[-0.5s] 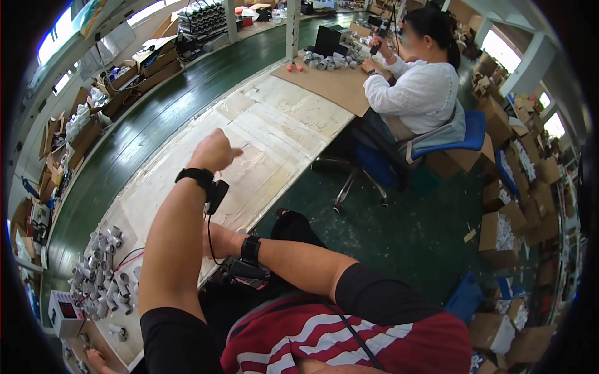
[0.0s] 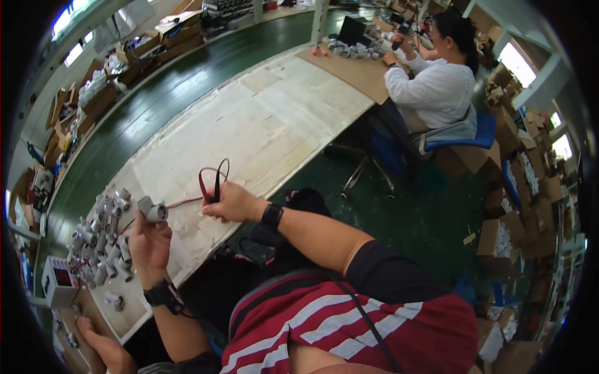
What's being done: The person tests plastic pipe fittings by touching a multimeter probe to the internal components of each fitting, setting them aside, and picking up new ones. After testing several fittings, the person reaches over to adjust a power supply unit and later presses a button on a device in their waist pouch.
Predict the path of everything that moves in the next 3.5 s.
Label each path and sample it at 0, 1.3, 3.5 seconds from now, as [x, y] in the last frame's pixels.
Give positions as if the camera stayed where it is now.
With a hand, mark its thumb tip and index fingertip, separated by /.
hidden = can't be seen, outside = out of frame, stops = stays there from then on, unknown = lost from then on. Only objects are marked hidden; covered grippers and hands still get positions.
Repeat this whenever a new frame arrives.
gray plastic pipe fitting: [153, 210] [187, 228] [188, 235]
red and black test probes: [212, 194] [212, 202] [209, 213]
left hand: [134, 211]/[149, 206] [199, 232]/[181, 226] [199, 240]/[180, 231]

